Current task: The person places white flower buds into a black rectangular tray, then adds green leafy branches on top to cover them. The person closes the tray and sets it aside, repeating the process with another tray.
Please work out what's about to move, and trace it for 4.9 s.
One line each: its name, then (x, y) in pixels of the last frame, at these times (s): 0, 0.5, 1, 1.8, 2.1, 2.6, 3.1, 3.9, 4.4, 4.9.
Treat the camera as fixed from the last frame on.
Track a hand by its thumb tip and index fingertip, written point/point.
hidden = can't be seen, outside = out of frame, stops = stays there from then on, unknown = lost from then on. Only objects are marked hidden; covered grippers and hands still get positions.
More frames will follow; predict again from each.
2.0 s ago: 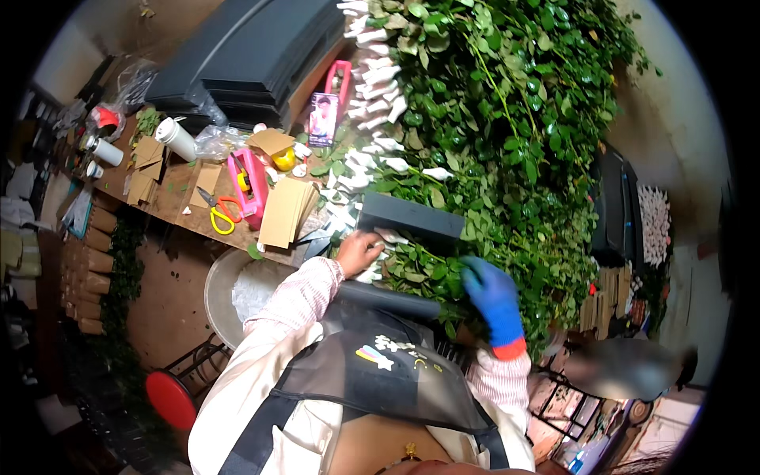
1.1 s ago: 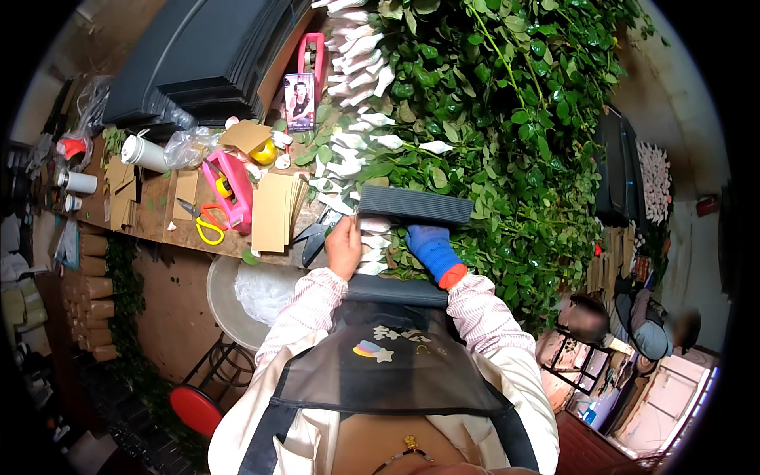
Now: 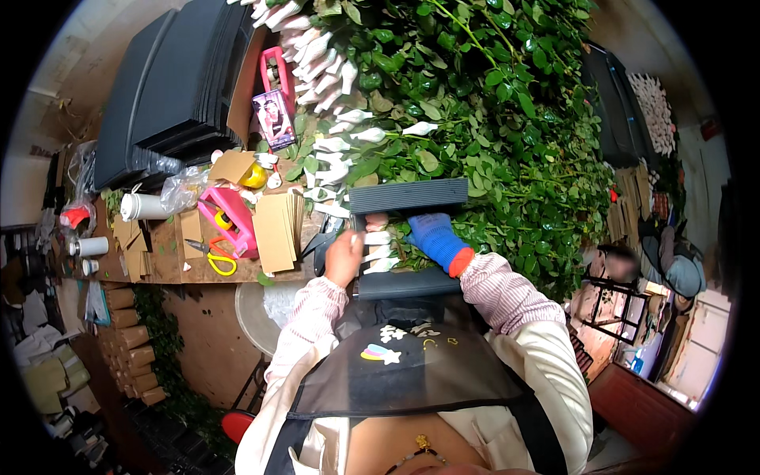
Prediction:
white mesh bud sleeves: (378, 246) (354, 241) (374, 262) (255, 303) hidden hidden hidden hidden hidden hidden
left hand: (361, 236)/(358, 236) (346, 245)/(342, 253) (376, 269)/(368, 263) (337, 289)/(326, 282) (385, 266)/(364, 226) (386, 267)/(370, 229) (386, 267)/(370, 228) (384, 257)/(374, 233) (384, 245)/(373, 234) (384, 240)/(369, 227)
right hand: (407, 241)/(415, 226) (406, 242)/(411, 216) (400, 268)/(404, 255) (387, 266)/(395, 261) (403, 262)/(408, 255) (394, 253)/(402, 242) (390, 255)/(397, 244) (391, 241)/(389, 234) (400, 234)/(405, 217) (400, 235)/(395, 223)

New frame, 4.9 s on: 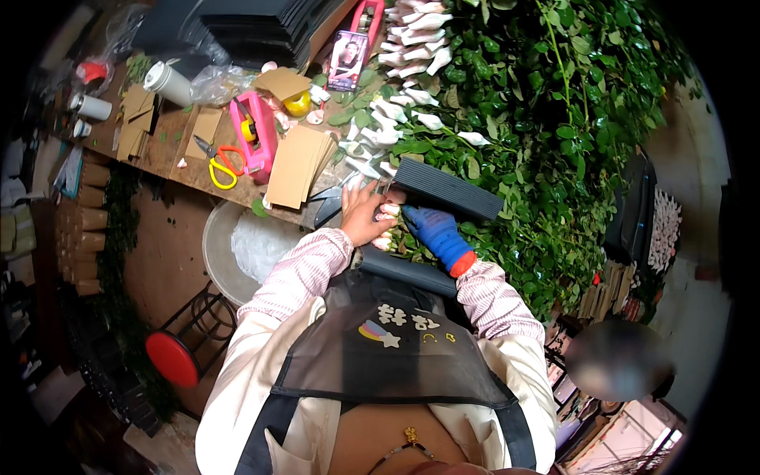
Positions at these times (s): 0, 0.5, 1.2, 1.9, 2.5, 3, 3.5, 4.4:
black corrugated sheet: (252, 7) (252, 7) (252, 7) outside (426, 75) (482, 149) (459, 148) (449, 166)
left hand: (392, 221)/(383, 203) (392, 214)/(380, 186) (397, 214)/(390, 200) (258, 29)/(267, 4) (388, 240)/(412, 232) (371, 222)/(363, 224) (400, 238)/(420, 221) (410, 243)/(419, 214)
right hand: (407, 223)/(406, 210) (409, 221)/(408, 206) (413, 215)/(414, 202) (417, 237)/(414, 212) (447, 215)/(439, 191) (463, 253)/(475, 249) (412, 254)/(409, 243) (322, 202)/(307, 175)

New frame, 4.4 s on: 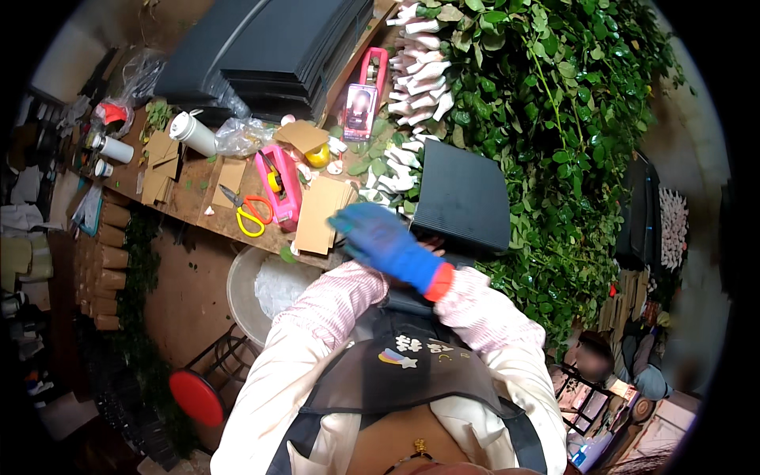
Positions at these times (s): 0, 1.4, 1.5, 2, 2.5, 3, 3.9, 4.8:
brown cardboard piece: (319, 215) (422, 263) (422, 263) (435, 268) (459, 260) stops
leafy rose stem: hidden hidden hidden hidden hidden hidden (567, 179) (473, 302)
left hand: (432, 280)/(438, 252) (397, 272)/(405, 246) (394, 269)/(402, 243) (412, 289)/(427, 248) (412, 284)/(425, 250) (410, 283)/(423, 262) (410, 275)/(416, 266) (403, 290)/(410, 276)
right hand: (349, 247)/(334, 223) (428, 261)/(433, 266) (426, 261)/(433, 264) (427, 283)/(439, 277) (510, 209)/(506, 203) (540, 172)/(543, 166) (583, 221)/(587, 216) (526, 248)/(529, 238)

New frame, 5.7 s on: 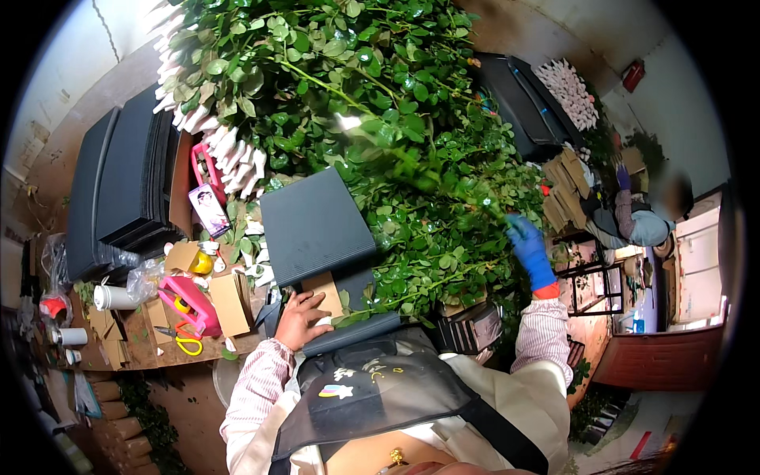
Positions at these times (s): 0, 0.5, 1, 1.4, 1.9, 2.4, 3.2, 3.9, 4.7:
leafy rose stem: (418, 170) (409, 283) (399, 284) (399, 284) hidden hidden hidden hidden hidden
leafy rose stem: hidden hidden hidden (388, 196) (420, 174) (463, 163) (406, 272) (396, 282) hidden
leafy rose stem: hidden hidden hidden hidden hidden hidden hidden (378, 171) (452, 151)
left hand: (329, 330)/(328, 314) (327, 332)/(326, 302) (329, 332)/(326, 305) (329, 317)/(326, 304) (326, 315)/(326, 303) (330, 313)/(327, 306) (329, 315)/(321, 293) (326, 311)/(317, 302) (324, 304)/(321, 295)
right hand: (505, 233)/(504, 220) (470, 267)/(461, 259) (444, 234)/(439, 221) (404, 206)/(401, 199) (472, 181)/(464, 167) (529, 234)/(533, 218) (469, 256)/(458, 245) (391, 186)/(389, 170) (512, 181)/(503, 159)

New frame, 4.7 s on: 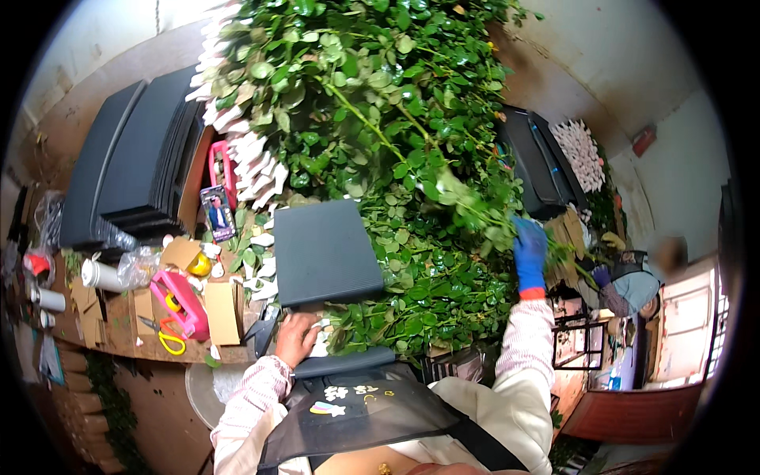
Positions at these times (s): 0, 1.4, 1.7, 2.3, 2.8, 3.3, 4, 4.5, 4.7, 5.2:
leafy rose stem: (465, 202) (372, 303) (371, 309) (363, 314) (363, 314) hidden hidden hidden hidden hidden
leafy rose stem: hidden hidden hidden hidden hidden hidden (447, 220) (459, 200) (450, 220) (368, 320)
left hand: (317, 330)/(316, 321) (323, 320)/(313, 303) (318, 319)/(311, 303) (313, 337)/(299, 320) (306, 324)/(306, 308) (316, 331)/(310, 312) (321, 324)/(308, 303) (323, 324)/(311, 307) (325, 324)/(312, 304) (326, 329)/(312, 314)
right hand: (517, 239)/(513, 216) (418, 296)/(411, 279) (406, 296)/(399, 283) (402, 302)/(396, 289) (400, 308)/(391, 291) (391, 233)/(392, 222) (503, 244)/(496, 226) (511, 210)/(504, 192) (512, 253)/(504, 239) (393, 314)/(387, 292)

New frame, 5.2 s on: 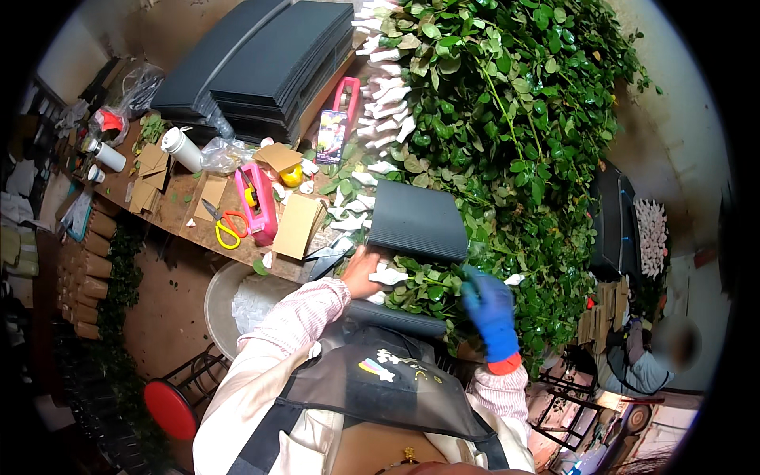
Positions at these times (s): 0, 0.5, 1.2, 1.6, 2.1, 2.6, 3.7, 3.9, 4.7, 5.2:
leafy rose stem: (442, 285) (419, 264) (412, 264) (413, 262) (410, 263) stops
white mesh bud sleeves: hidden (392, 256) (354, 254) (381, 262) (373, 268) (377, 270) (328, 278) (364, 292) (233, 316) hidden
left hand: (389, 282)/(381, 264) (386, 258)/(377, 260) (365, 256)/(356, 257) (380, 255)/(377, 257) (371, 267)/(362, 264) (372, 264)/(371, 268) (341, 277)/(334, 279) (368, 298)/(357, 291) (288, 319)/(275, 319) (374, 305)/(368, 262)
right hand: (463, 292)/(467, 269) (406, 266)/(416, 257) (404, 270)/(416, 267) (408, 272)/(419, 271) (402, 278)/(415, 264) (400, 280)/(415, 260) (392, 288)/(402, 268) (389, 305)/(394, 294) stops

